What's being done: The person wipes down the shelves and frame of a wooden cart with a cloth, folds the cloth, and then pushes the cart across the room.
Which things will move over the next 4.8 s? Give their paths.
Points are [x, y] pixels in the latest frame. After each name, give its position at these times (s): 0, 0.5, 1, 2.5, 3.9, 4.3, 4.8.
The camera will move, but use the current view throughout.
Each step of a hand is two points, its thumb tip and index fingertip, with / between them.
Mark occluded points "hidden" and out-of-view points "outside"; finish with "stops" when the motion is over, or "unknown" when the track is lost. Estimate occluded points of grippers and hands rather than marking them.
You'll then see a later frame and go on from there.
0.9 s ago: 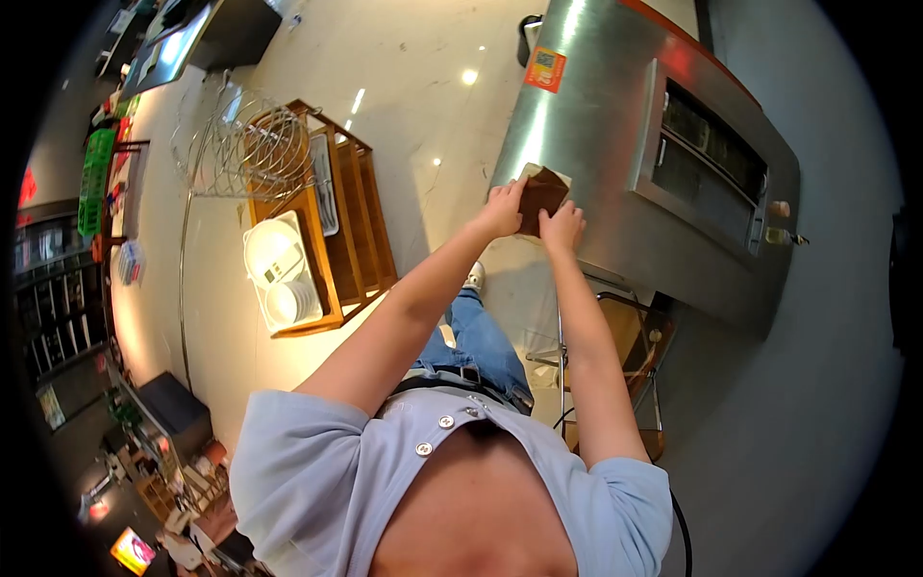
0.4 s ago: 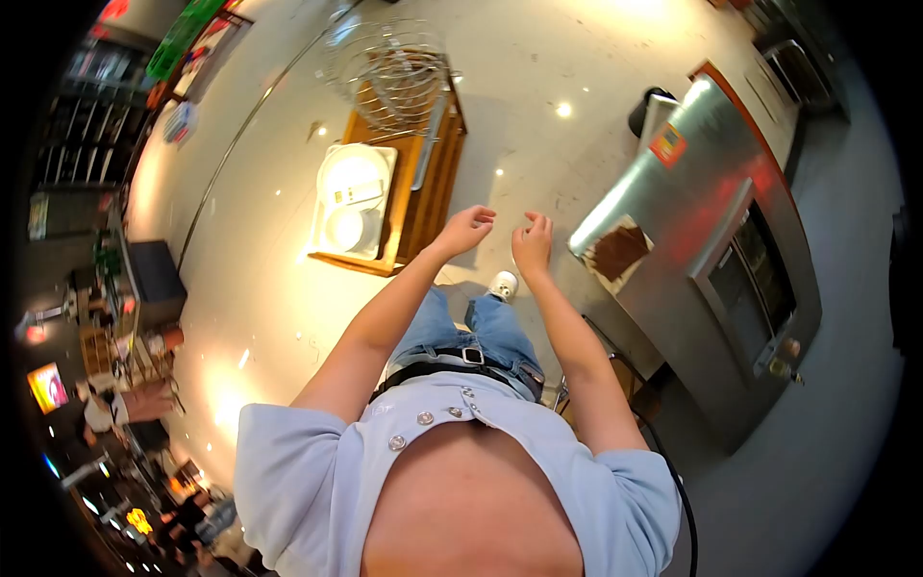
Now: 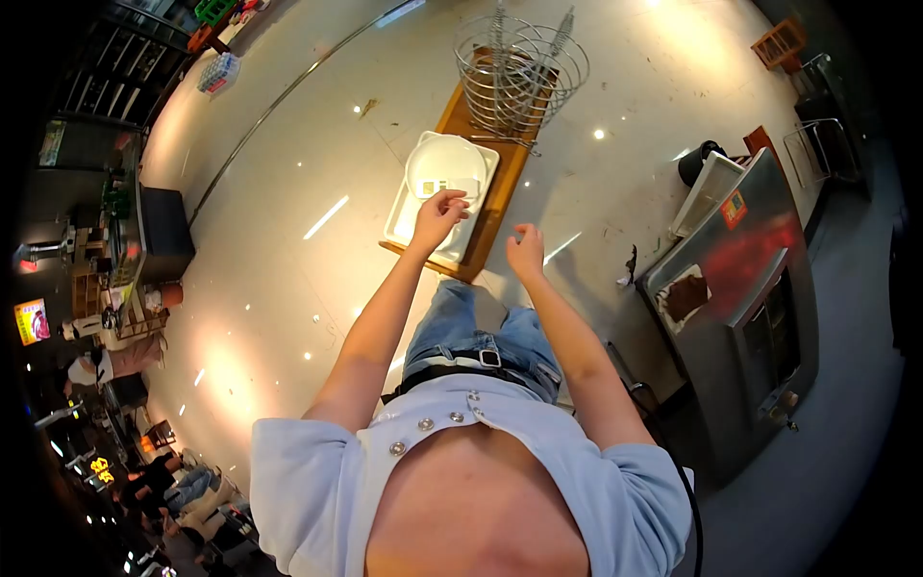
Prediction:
wooden cart: [470, 166] [470, 166] [480, 164] [637, 162] [650, 163] stops
left hand: [461, 204]/[465, 195] [395, 181]/[396, 182] [395, 169]/[422, 180] [592, 126]/[608, 145] [648, 134]/[642, 142] [713, 205]/[707, 218] [720, 281]/[716, 276]
right hand: [510, 238]/[516, 229] [502, 222]/[504, 235] [513, 224]/[500, 236] [667, 224]/[645, 228] [692, 218]/[680, 229] [664, 303]/[656, 306] [684, 325]/[679, 322]

